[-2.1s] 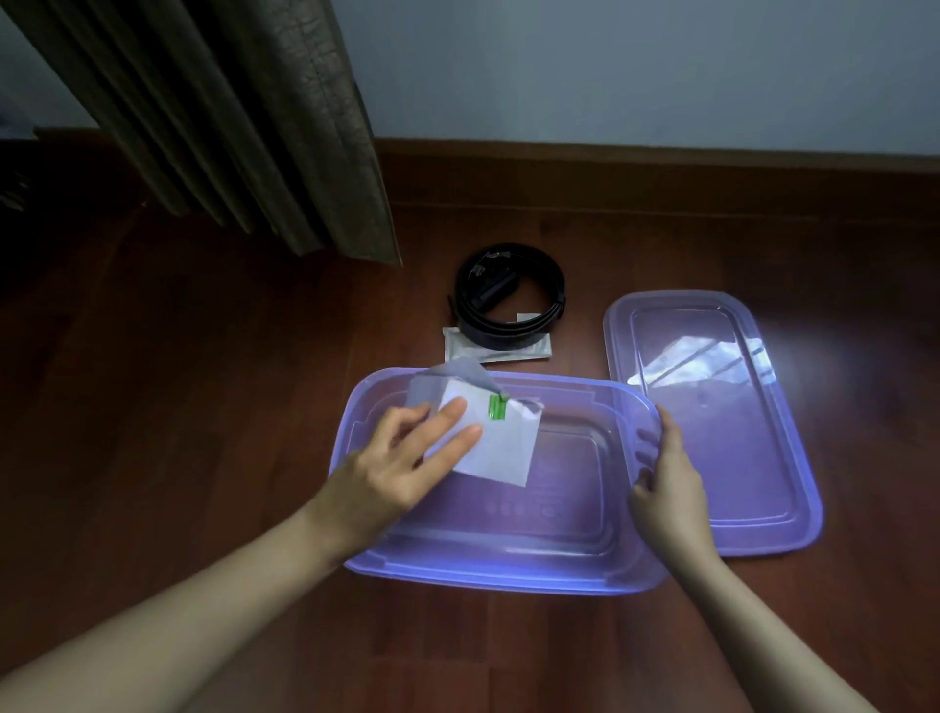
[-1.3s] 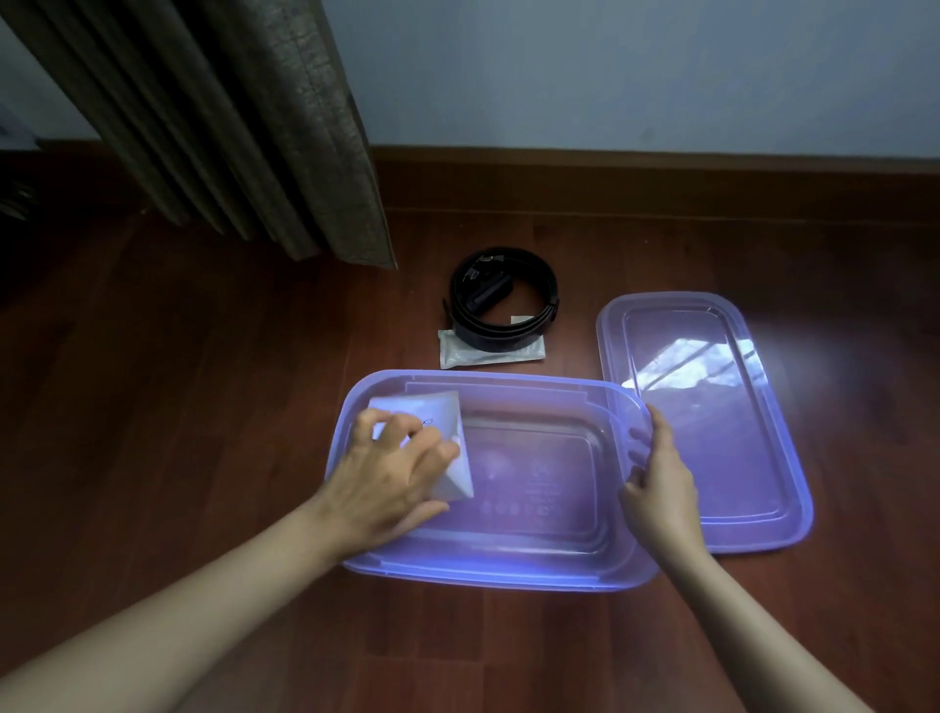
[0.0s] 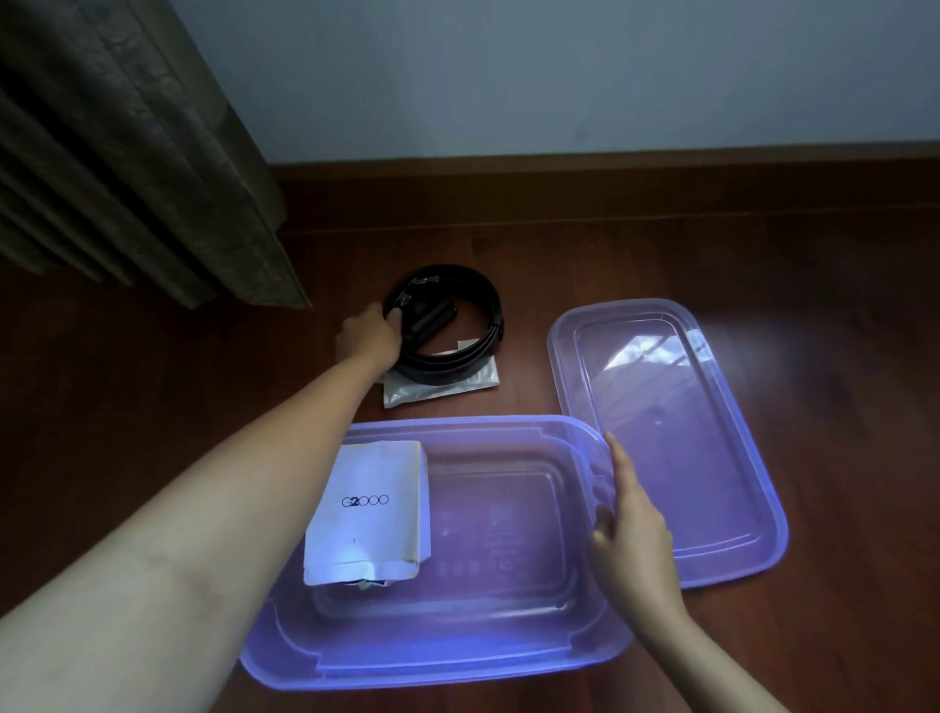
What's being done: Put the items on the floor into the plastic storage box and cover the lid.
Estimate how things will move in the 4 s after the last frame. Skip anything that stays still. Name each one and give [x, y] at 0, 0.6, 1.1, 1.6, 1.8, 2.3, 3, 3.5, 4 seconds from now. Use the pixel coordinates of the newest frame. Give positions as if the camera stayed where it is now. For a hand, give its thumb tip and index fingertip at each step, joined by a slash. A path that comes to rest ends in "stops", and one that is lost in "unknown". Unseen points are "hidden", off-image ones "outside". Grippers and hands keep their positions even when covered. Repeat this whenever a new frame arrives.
coiled black belt: [444, 322] [447, 323] [444, 311] [510, 410] [506, 509] [514, 518] stops
white packet with watch strap: [441, 381] [441, 381] [441, 381] [441, 381] [441, 381] [441, 381] [441, 381] [461, 363] [519, 385]
left hand: [398, 309]/[380, 318] [425, 297]/[385, 287] [396, 288]/[377, 278] [483, 360]/[469, 323] [506, 449]/[501, 412] [494, 473]/[471, 443] [444, 518]/[433, 427] [444, 385]/[436, 347] [471, 405]/[505, 354]
right hand: [603, 527]/[605, 436] [603, 528]/[607, 435] [610, 526]/[608, 431] [610, 477]/[608, 438] [609, 473]/[605, 437] [601, 477]/[603, 434] [562, 515]/[602, 434] [564, 513]/[604, 435] [616, 493]/[601, 432]

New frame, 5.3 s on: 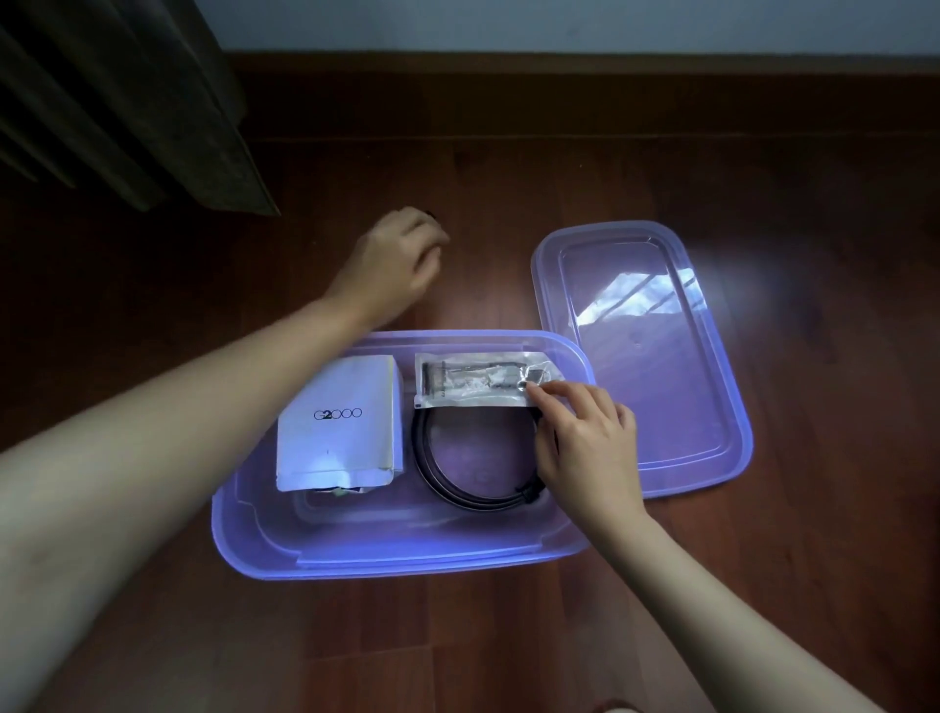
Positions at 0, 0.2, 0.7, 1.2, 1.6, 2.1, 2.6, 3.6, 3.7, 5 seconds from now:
white packet with watch strap: [485, 379] [484, 378] [491, 384] [491, 384] [512, 390] [495, 389] [503, 388] [489, 379] stops
small black cylindrical object: [412, 236] [413, 235] [486, 301] [504, 451] [494, 455] stops
translucent purple lid: [642, 356] [642, 356] [642, 356] [642, 356] [649, 355] [663, 321] [665, 261] [466, 397] [444, 416] [421, 442]
left hand: [430, 249]/[434, 235] [412, 257]/[420, 224] [484, 325]/[494, 295] [491, 462]/[491, 451] [498, 403]/[513, 376] [492, 401]/[512, 386] [478, 415]/[502, 395] [300, 348]/[265, 291] [279, 382]/[240, 325] [239, 401]/[234, 367]
right hand: [554, 426]/[534, 384] [552, 426]/[532, 383] [587, 394]/[575, 361] [665, 447]/[700, 470] [674, 455]/[696, 490] [703, 409]/[723, 392] [767, 406]/[749, 377] [645, 383]/[629, 369] [612, 398]/[615, 368] [566, 418]/[580, 399]

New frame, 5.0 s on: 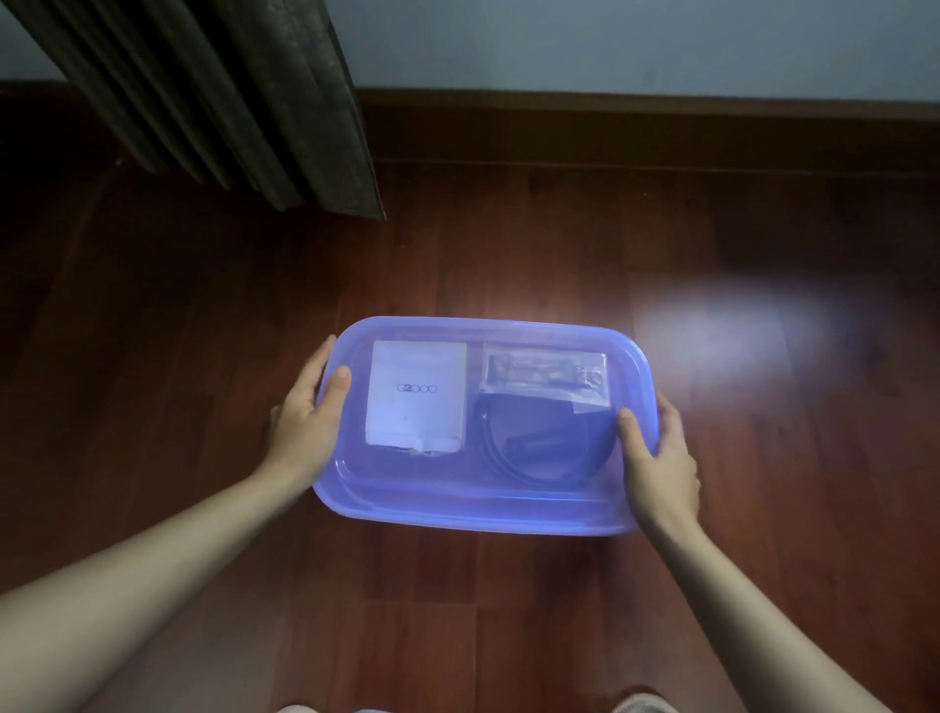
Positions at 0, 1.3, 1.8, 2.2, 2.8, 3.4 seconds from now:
white G2000 cardboard box: [417, 395] [327, 318] outside outside outside outside
coiled black belt: [546, 426] [447, 345] outside outside [50, 198] [71, 149]
white packet with watch strap: [545, 375] [463, 294] [20, 133] outside [75, 175] [113, 134]
small black cylindrical object: [543, 444] [472, 369] [119, 257] [65, 250] hidden hidden
translucent purple lid: [485, 422] [403, 340] outside outside [36, 228] [67, 166]
translucent purple storage box: [485, 432] [391, 346] outside outside [4, 222] [33, 156]
left hand: [342, 366]/[337, 341] [260, 350]/[261, 371] outside outside outside/[12, 262] [11, 202]/[22, 195]
right hand: [619, 411]/[631, 399] [516, 366]/[527, 362] [77, 168]/[173, 202] [36, 190]/[119, 213] [119, 211]/[169, 233] [135, 213]/[180, 219]

